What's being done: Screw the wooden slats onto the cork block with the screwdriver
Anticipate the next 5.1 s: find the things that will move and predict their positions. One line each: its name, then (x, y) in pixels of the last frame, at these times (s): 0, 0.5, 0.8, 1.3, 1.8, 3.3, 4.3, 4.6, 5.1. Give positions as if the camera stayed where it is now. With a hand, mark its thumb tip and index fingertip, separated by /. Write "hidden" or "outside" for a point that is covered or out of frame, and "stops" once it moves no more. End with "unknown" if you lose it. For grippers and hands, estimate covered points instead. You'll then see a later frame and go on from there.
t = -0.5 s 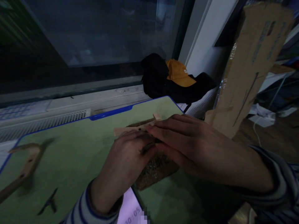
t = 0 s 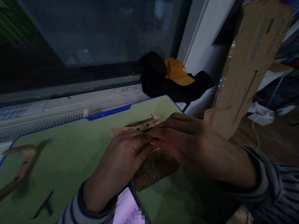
left hand: (153, 143)/(160, 143) (155, 144)/(157, 145) (157, 144)/(161, 143) (157, 142)/(161, 140) (156, 144)/(160, 145) (153, 142)/(158, 143) (152, 144)/(161, 144) (149, 145)/(160, 147) (148, 145)/(156, 150)
right hand: (158, 145)/(152, 139) (154, 144)/(150, 134) (163, 143)/(146, 136) (162, 143)/(150, 132) (160, 145)/(152, 136) (159, 145)/(147, 132) (160, 144)/(150, 142) (157, 145)/(149, 139) (157, 146)/(150, 139)

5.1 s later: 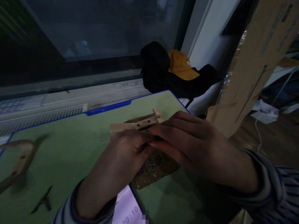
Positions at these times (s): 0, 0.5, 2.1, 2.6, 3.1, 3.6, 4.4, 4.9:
black-handled screwdriver: (157, 138) (160, 137) (186, 146) (188, 146) (199, 151) (195, 139) (198, 152) (197, 157)
right hand: (159, 145)/(151, 136) (155, 145)/(154, 139) (174, 143)/(166, 133) (175, 145)/(167, 134) (187, 130)/(179, 122) (208, 120)/(197, 118) (208, 172)/(206, 162) unknown

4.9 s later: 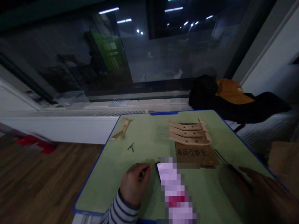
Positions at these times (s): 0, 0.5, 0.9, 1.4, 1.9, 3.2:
black-handled screwdriver: (237, 172) (233, 170) (228, 168) (228, 168) (228, 168) hidden
small dark metal screw: (133, 149) (135, 148) (138, 148) (141, 147) (169, 143) (194, 136)
left hand: (148, 168)/(149, 168) (134, 150)/(131, 154) (133, 150)/(133, 152) (140, 150)/(143, 150) (165, 145)/(168, 146) (167, 146)/(168, 141)

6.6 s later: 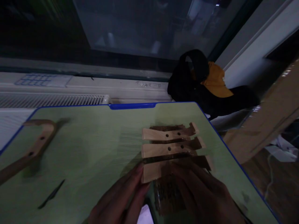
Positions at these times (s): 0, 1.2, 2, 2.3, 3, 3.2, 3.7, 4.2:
black-handled screwdriver: hidden (240, 200) (231, 190) outside (218, 166) (211, 164) (202, 160) (201, 161)
left hand: (140, 184)/(142, 168) (141, 180)/(138, 164) (145, 175)/(139, 155) (146, 176)/(142, 156) (147, 178)/(146, 159) stops
right hand: (185, 177)/(170, 176) (254, 218)/(244, 206) (250, 210)/(238, 196) outside (214, 176)/(209, 165) (206, 172)/(201, 163) (200, 170)/(194, 160) (198, 170)/(193, 160)

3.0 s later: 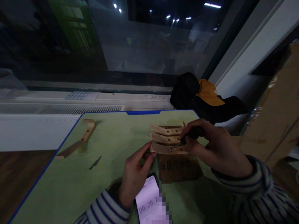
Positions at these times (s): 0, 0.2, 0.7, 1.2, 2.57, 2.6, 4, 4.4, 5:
black-handled screwdriver: (189, 135) (186, 135) (183, 135) (183, 135) (184, 136) stops
left hand: (154, 154)/(153, 144) (154, 154)/(153, 143) (154, 154)/(152, 144) (154, 154)/(152, 144) (151, 153)/(151, 144) (151, 153)/(152, 144) (172, 142)/(174, 144) (174, 143)/(176, 143) (175, 144)/(178, 142)
right hand: (187, 140)/(184, 134) (184, 139)/(181, 134) (182, 140)/(178, 134) (181, 140)/(178, 135) (181, 139)/(178, 134) (181, 139)/(178, 134) (177, 139)/(176, 130) (183, 140)/(175, 127) (182, 138)/(175, 125)

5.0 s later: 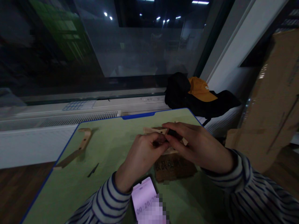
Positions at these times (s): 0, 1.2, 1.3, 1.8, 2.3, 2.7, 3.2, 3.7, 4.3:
left hand: (166, 144)/(169, 142) (165, 143)/(169, 145) (165, 143)/(168, 146) (165, 143)/(168, 147) (166, 144)/(169, 145) (166, 144)/(169, 146) (165, 144)/(167, 148) (167, 145)/(170, 146) (166, 146)/(168, 150)

